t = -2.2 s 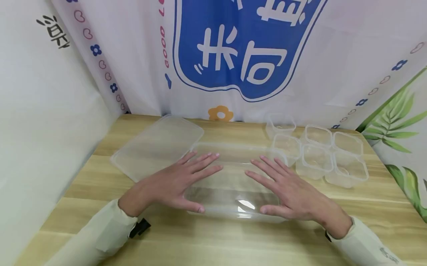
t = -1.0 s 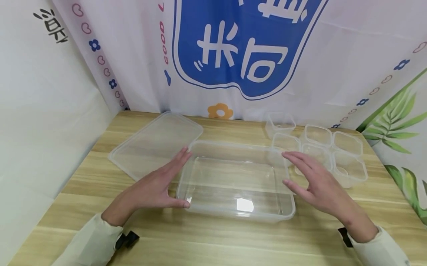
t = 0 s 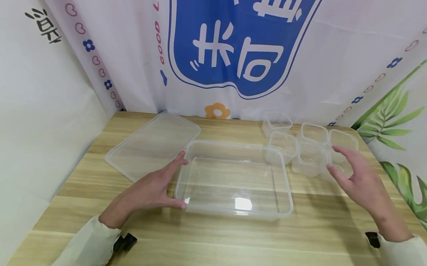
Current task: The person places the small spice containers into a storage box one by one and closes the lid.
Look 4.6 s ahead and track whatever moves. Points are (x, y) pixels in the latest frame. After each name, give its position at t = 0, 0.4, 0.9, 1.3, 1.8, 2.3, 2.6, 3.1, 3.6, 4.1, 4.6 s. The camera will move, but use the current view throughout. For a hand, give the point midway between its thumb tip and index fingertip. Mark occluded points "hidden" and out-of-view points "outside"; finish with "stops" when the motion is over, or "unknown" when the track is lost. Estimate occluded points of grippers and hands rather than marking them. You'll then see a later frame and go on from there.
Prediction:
small clear plastic container: (341, 167) (341, 167) (341, 167) (341, 167) (343, 169) (342, 170) (343, 171) (349, 170) (350, 168) (343, 162) (317, 157)
left hand: (182, 181) (181, 180) (182, 187) (180, 192) (180, 192) (180, 180) stops
right hand: (324, 156) (340, 156) (340, 162) (340, 163) (340, 162) (342, 164) (344, 162) (350, 162) (350, 160) (343, 156) (322, 163)

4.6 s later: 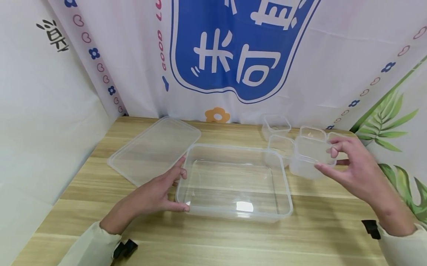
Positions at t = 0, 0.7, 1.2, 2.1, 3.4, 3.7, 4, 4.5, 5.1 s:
small clear plastic container: (314, 157) (274, 159) (249, 163) (211, 166) (203, 163) stops
right hand: (319, 164) (279, 167) (253, 171) (213, 171) (203, 169) (203, 169) (204, 167) (220, 158) (261, 146)

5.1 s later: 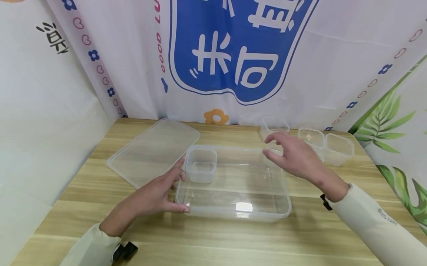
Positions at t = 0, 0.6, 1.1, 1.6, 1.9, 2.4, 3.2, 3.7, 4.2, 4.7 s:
small clear plastic container: (306, 162) (306, 162) (306, 162) (306, 162) (306, 162) (306, 162) (309, 162) (309, 157) (295, 153) (268, 163)
left hand: (181, 182) (181, 181) (182, 186) (182, 191) (181, 192) (182, 191) (180, 167) (180, 159) (182, 156) (182, 155)
right hand: (259, 147) (298, 152) (307, 158) (306, 160) (308, 160) (309, 161) (313, 158) (313, 152) (298, 151) (268, 158)

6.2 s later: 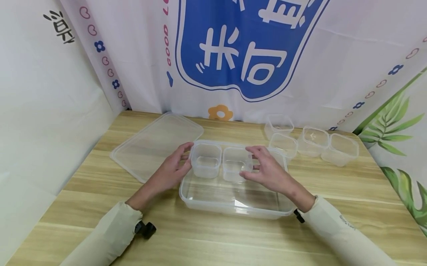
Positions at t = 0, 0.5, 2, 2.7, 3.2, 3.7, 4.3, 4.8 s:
right hand: (236, 160) (236, 159) (262, 146) (292, 143) (291, 146) (288, 150) (286, 147) (285, 146)

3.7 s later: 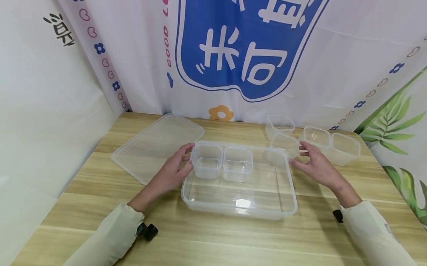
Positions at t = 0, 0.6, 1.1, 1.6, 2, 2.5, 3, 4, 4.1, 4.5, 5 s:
small clear plastic container: (283, 149) (284, 149) (283, 149) (284, 149) (286, 148) (296, 142) (298, 139) (282, 146) (280, 148) (274, 156) (270, 162)
right hand: (289, 150) (287, 147) (286, 146) (285, 148) (289, 147) (300, 140) (303, 138) (284, 143) (283, 145) (276, 153) (271, 159)

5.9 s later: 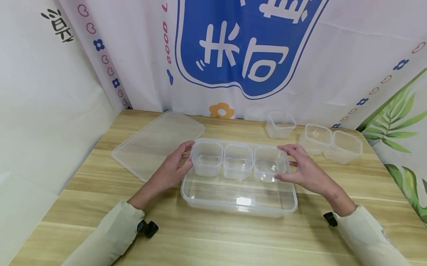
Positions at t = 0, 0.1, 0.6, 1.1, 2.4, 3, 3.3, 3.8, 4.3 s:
right hand: (269, 161) (270, 162) (270, 160) (275, 154) (340, 139) (354, 142) (353, 144) unknown

